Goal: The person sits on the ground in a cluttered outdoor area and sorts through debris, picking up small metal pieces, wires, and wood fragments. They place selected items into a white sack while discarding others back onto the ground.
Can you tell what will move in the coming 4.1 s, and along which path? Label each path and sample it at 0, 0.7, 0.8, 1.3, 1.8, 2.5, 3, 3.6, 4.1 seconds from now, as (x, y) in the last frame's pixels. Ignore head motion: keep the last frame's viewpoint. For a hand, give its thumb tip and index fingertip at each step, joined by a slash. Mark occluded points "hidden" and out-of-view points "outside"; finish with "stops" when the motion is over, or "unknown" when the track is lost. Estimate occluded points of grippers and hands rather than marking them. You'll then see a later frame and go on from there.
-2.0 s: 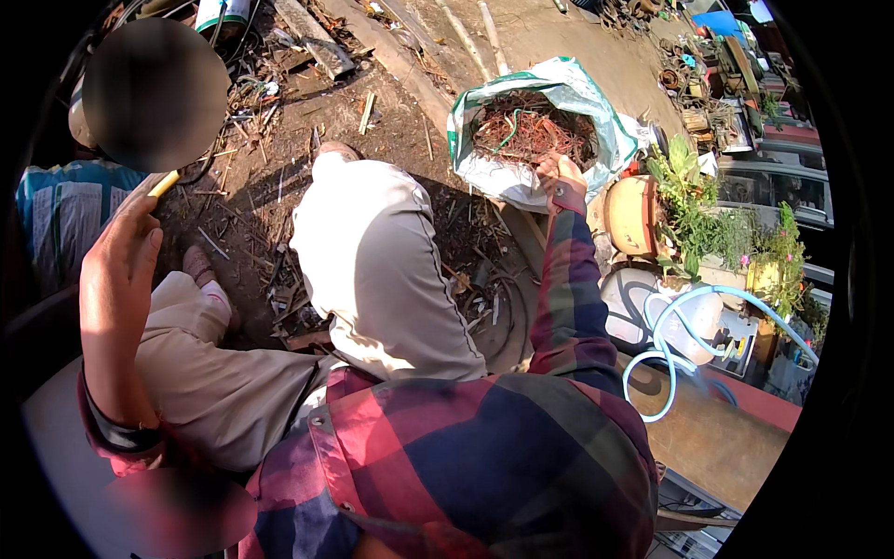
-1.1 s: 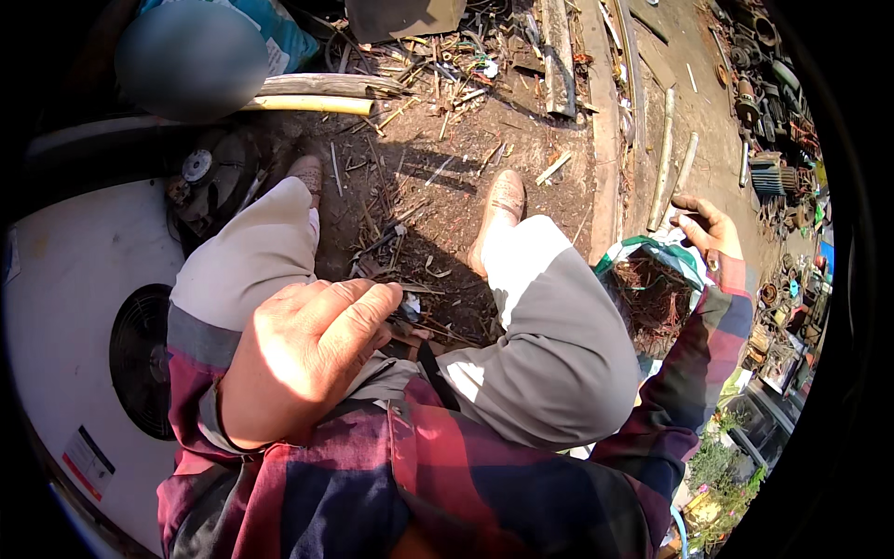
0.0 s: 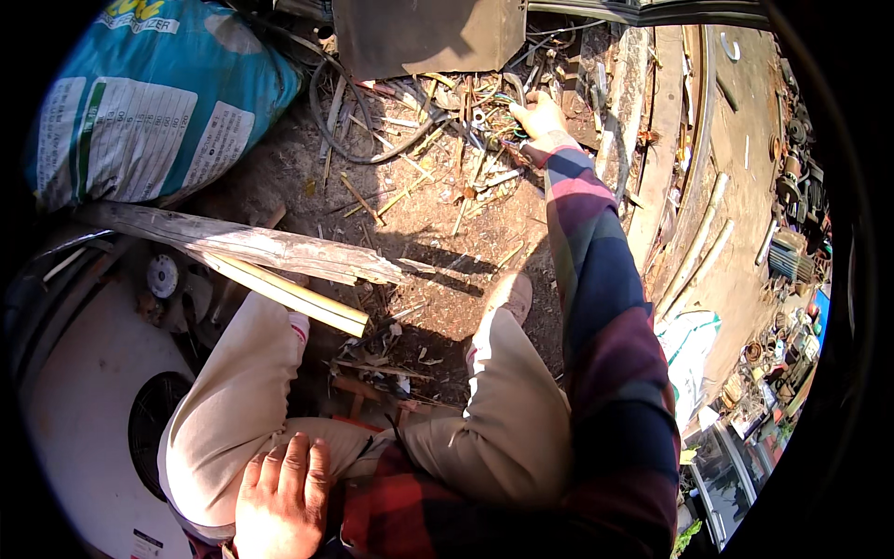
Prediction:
rusty metal dustpan with loop handle: (430, 36) (430, 36) (430, 36) (427, 9) (559, 116) (694, 18) outside stops
left hand: (333, 489)/(318, 447) (341, 495)/(337, 461) (343, 495)/(339, 462) (346, 524)/(347, 499) (373, 543)/(382, 530) (360, 518)/(361, 485) (347, 491)/(344, 450) (325, 477)/(324, 431) (323, 485)/(318, 443)
right hand: (514, 110)/(529, 97) (550, 118)/(570, 98) (577, 77)/(611, 47) (617, 20)/(619, 43) (835, 330)/(800, 324) (788, 66)/(772, 81) (663, 23)/(659, 18) (596, 8)/(578, 13) outside

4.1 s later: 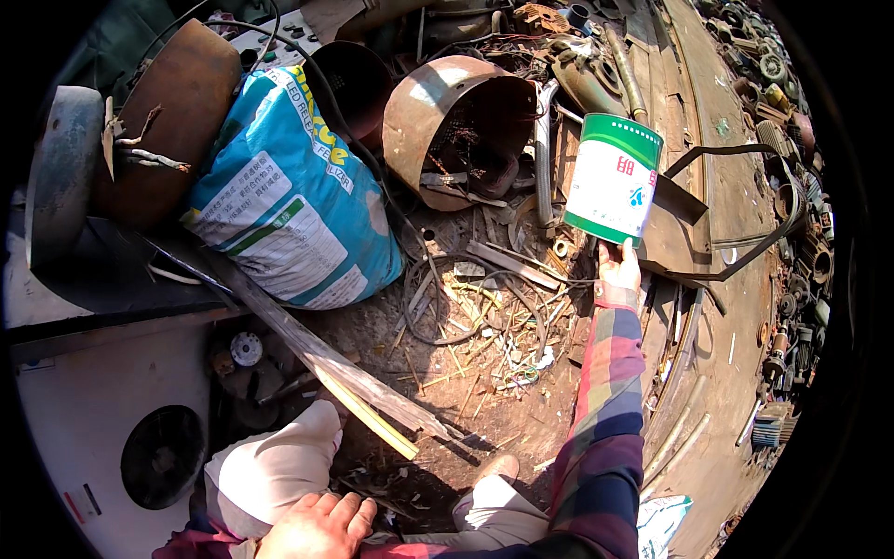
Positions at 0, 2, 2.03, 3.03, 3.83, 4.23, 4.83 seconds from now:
green and white paint can: (613, 179) outside outside hidden hidden hidden hidden
bunch of wood scraps and sticks: (513, 264) (513, 264) (513, 264) (513, 264) (506, 262) (504, 269) (581, 209)
left hand: (360, 535)/(374, 505) outside/(400, 558) outside (348, 532)/(359, 501) (357, 522)/(367, 489) (343, 511)/(352, 479) (330, 487)/(335, 454)
right hand: (630, 235)/(626, 234) (555, 382)/(554, 376) (555, 382)/(554, 377) (540, 328)/(543, 319) (530, 275)/(532, 264) (523, 288)/(522, 278) (577, 218)/(583, 215)

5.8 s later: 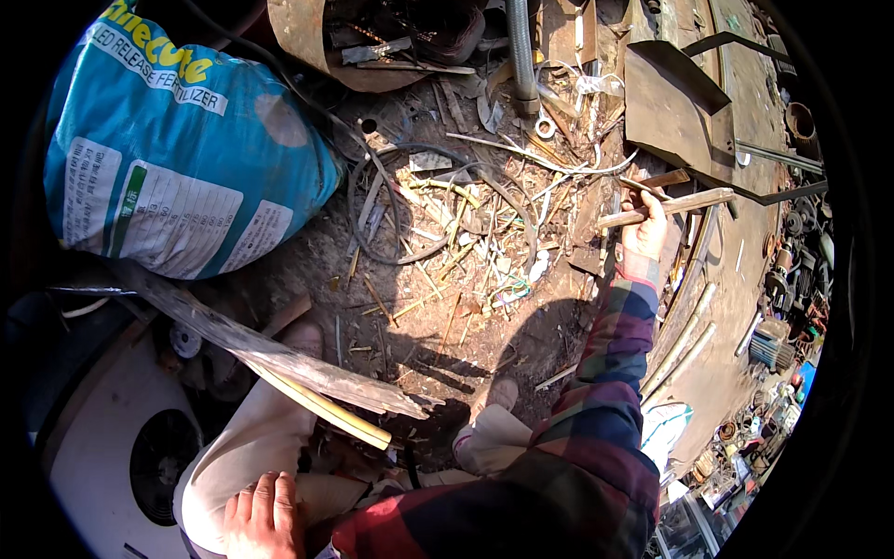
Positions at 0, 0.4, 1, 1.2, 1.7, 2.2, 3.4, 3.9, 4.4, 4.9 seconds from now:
bunch of wood scraps and sticks: (664, 205) (554, 103) (460, 82) (476, 114) (357, 28) (362, 20) (396, 7) (338, 32) outside (349, 11)
right hand: (643, 189)/(647, 183) (534, 115)/(537, 109) (518, 130)/(525, 131) (554, 158)/(561, 145) (403, 66)/(409, 55) (409, 69)/(417, 62) (381, 54)/(384, 37) (359, 56)/(359, 37) (383, 38)/(395, 21) (364, 57)/(372, 42)

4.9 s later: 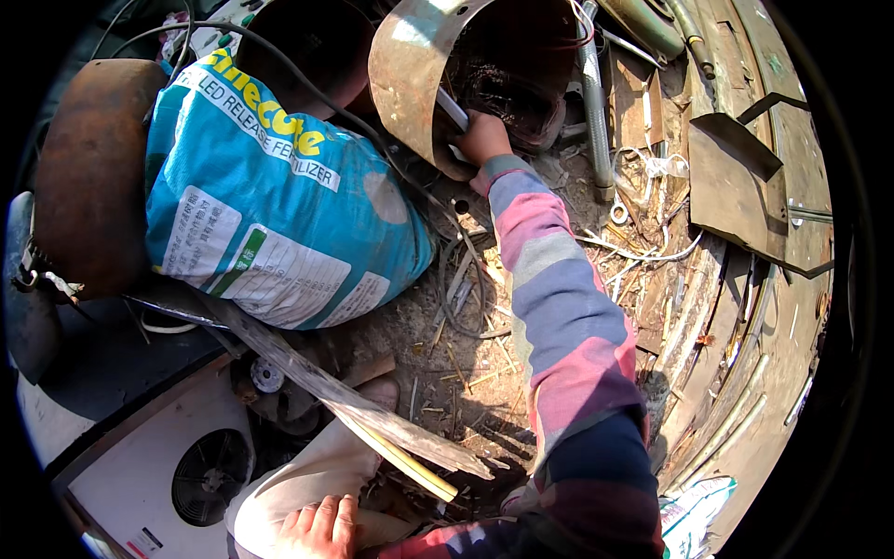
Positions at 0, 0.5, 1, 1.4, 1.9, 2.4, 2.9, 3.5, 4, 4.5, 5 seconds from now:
bunch of wood scraps and sticks: (454, 112) (546, 123) (642, 260) (571, 251) (675, 161) (646, 175) (580, 350) (631, 439) (622, 357) (647, 348) (690, 385)
white cord: (654, 259) (654, 259) (654, 259) (654, 259) (648, 288) (641, 312) (636, 332) (659, 436) stops
left hand: (363, 531)/(351, 501) (370, 538)/(356, 507) (374, 547)/(368, 516) (364, 550)/(362, 518) (371, 532)/(373, 496) (373, 531)/(377, 494) (365, 558)/(366, 525) outside/(353, 546) outside/(353, 554) outside outside
right hand: (456, 136)/(462, 122) (530, 146)/(529, 145) (629, 269)/(623, 259) (575, 289)/(575, 277) (652, 184)/(663, 187) (634, 211)/(649, 204) (596, 379)/(609, 348) (617, 459)/(629, 440) (603, 355)/(604, 352) (609, 354)/(619, 353) (679, 369)/(685, 365)

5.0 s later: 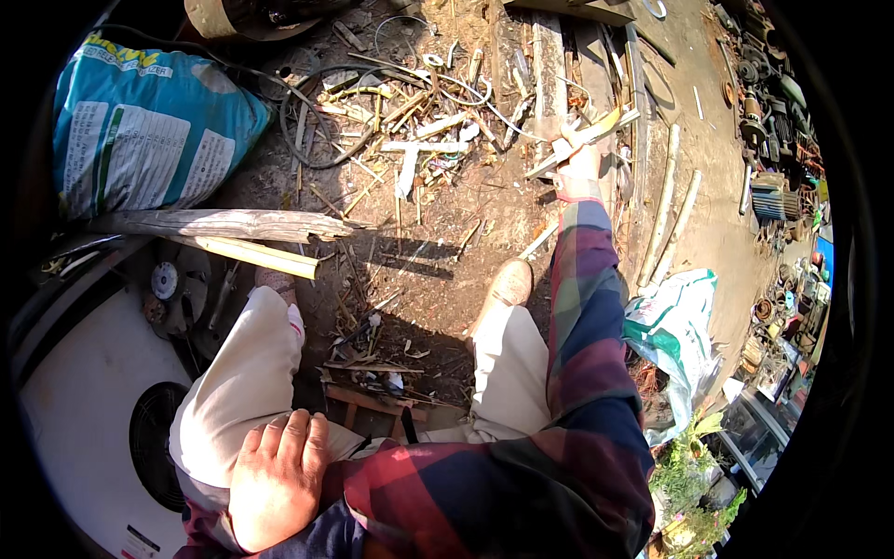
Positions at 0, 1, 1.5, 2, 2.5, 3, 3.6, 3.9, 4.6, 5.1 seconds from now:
bunch of wood scraps and sticks: (584, 141) (612, 120) (410, 142) (384, 178) (469, 94) (436, 125) (521, 236) (485, 245) (495, 250) (431, 202)
left hand: (321, 462)/(317, 421) (300, 430)/(292, 380) (295, 431)/(287, 386) (294, 430)/(287, 384) (299, 430)/(290, 384) (293, 433)/(286, 390) (308, 455)/(298, 411) stops
right hand: (562, 128)/(568, 124) (606, 112)/(613, 99) (448, 148)/(435, 127) (419, 185)/(414, 167) (453, 123)/(457, 114) (442, 157)/(441, 146) (533, 267)/(525, 238) (504, 267)/(499, 247) (511, 275)/(517, 255) (459, 216)/(458, 202)

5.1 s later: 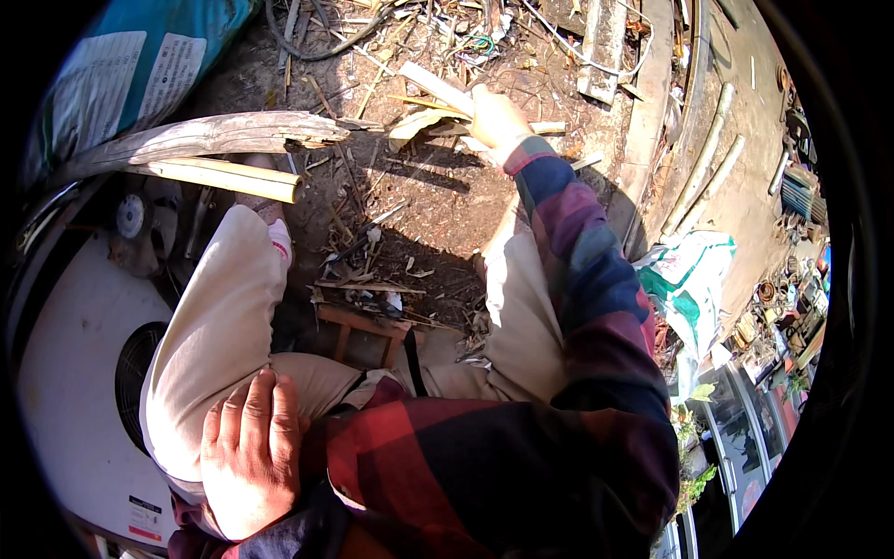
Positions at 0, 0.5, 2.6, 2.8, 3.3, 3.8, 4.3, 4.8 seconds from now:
bunch of wood scraps and sticks: (444, 102) (557, 127) outside (237, 534) (245, 421) (228, 401) (225, 425) (225, 425)
black plastic bag: hidden hidden (241, 401) (241, 418) (232, 433) (227, 427) stops
right hand: (478, 120)/(477, 104) (570, 160)/(572, 150) (205, 515)/(191, 500) (232, 481)/(217, 477) (250, 369)/(241, 359) (229, 353)/(210, 339) (207, 365)/(196, 352) (179, 495)/(158, 474)

